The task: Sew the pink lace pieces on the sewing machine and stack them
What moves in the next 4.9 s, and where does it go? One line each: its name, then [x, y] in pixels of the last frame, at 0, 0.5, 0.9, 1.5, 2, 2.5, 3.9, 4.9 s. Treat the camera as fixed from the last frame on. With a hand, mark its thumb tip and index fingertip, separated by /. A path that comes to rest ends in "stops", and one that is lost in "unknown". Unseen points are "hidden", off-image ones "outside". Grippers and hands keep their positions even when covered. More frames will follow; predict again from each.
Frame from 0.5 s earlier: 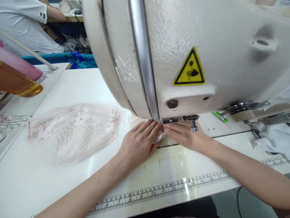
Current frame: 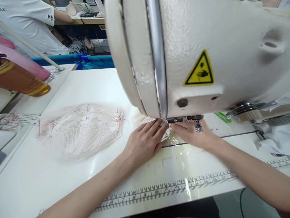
pale pink lace piece: [156, 126] [155, 123] [154, 121] [153, 120] [153, 120] [154, 120] [149, 118] [149, 115]
left hand: [164, 138]/[168, 124] [163, 139]/[169, 128] [160, 136]/[164, 127] [160, 135]/[166, 126] [161, 134]/[166, 126] [162, 135]/[167, 124] [161, 133]/[163, 122] [161, 129]/[161, 121]
right hand: [183, 126]/[172, 127] [178, 126]/[175, 129] [174, 130]/[166, 132] [173, 131]/[165, 134] [174, 129]/[165, 133] [177, 125]/[168, 127] [168, 135]/[165, 124] [173, 120]/[175, 121]

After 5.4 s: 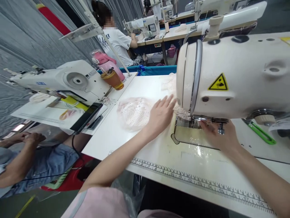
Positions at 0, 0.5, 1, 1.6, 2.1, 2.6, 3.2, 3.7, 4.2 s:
pale pink lace piece: [134, 113] [156, 132] [185, 149] [181, 138] [181, 138] [181, 137] [182, 130] [184, 130] [185, 129]
left hand: [171, 110]/[176, 103] [160, 125]/[166, 122] [189, 148]/[190, 138] [187, 132]/[194, 123] [187, 133]/[193, 123] [187, 132]/[194, 122] [167, 142]/[174, 141] [178, 124]/[184, 129] [183, 131]/[193, 126]
right hand: [200, 124]/[202, 123] [200, 122]/[200, 122] [200, 131]/[190, 132] [203, 127]/[196, 128] [202, 127]/[194, 126] [201, 127]/[194, 126] [201, 132]/[194, 129] [199, 130]/[191, 130] unknown

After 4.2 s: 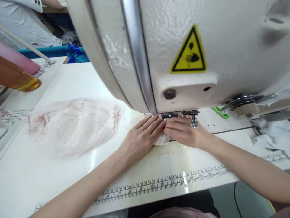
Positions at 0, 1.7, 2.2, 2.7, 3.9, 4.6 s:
pale pink lace piece: [157, 128] [158, 125] [156, 124] [155, 122] stops
left hand: [155, 133]/[166, 123] [161, 132]/[165, 120] [156, 134]/[165, 125] [153, 131]/[161, 122] [158, 133]/[163, 121] [156, 130]/[162, 127]

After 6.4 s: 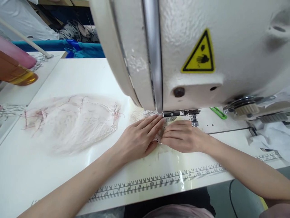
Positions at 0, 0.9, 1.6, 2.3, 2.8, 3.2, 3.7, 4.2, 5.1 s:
pale pink lace piece: [153, 124] [153, 124] [154, 123] [154, 120] [151, 118] [150, 117] [151, 116] stops
left hand: [157, 137]/[164, 121] [154, 134]/[161, 120] [159, 133]/[162, 118] [160, 134]/[166, 127] [156, 128]/[160, 125] [154, 125]/[158, 123] [152, 124]/[158, 120] [149, 126]/[160, 118] [152, 126]/[160, 117]
right hand: [167, 139]/[163, 142] [163, 138]/[162, 141] [171, 129]/[165, 135] [172, 126]/[168, 130] [168, 129]/[160, 132] [166, 127]/[161, 129] [171, 127]/[164, 124] [172, 123]/[166, 116] [168, 126]/[164, 120]

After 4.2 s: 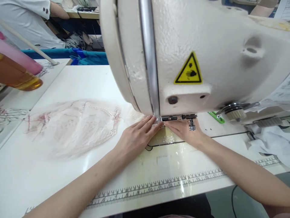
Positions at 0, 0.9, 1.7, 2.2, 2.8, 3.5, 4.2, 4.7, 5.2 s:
pale pink lace piece: [75, 128] [75, 128] [75, 128] [75, 128] [75, 128] [75, 128] [71, 126] [49, 127] [65, 187]
left hand: [149, 130]/[160, 122] [151, 130]/[159, 122] [151, 130]/[161, 123] [151, 130]/[162, 122] [152, 128]/[159, 121] [155, 128]/[159, 120] [106, 126]/[106, 130] [8, 117]/[22, 123] [48, 132]/[49, 139]
right hand: [171, 128]/[165, 120] [167, 130]/[163, 125] [169, 130]/[162, 124] [169, 130]/[163, 121] [166, 131]/[161, 121] [169, 128]/[164, 120] unknown

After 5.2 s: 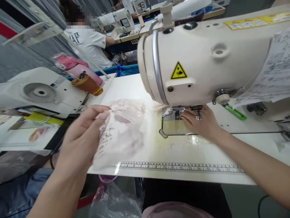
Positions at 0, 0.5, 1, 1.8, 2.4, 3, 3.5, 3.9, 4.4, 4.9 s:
pale pink lace piece: [119, 140] [168, 139] [169, 134] [165, 132] [165, 131] [171, 125] [170, 124] [171, 121] [166, 120] [167, 120]
left hand: [113, 111]/[112, 116] [173, 129]/[176, 121] [177, 128]/[181, 117] [175, 127]/[180, 118] [176, 126]/[179, 116] [163, 151]/[169, 150] [165, 137]/[167, 130] [174, 134]/[173, 131] [171, 129]/[170, 133] [172, 133]/[176, 129]

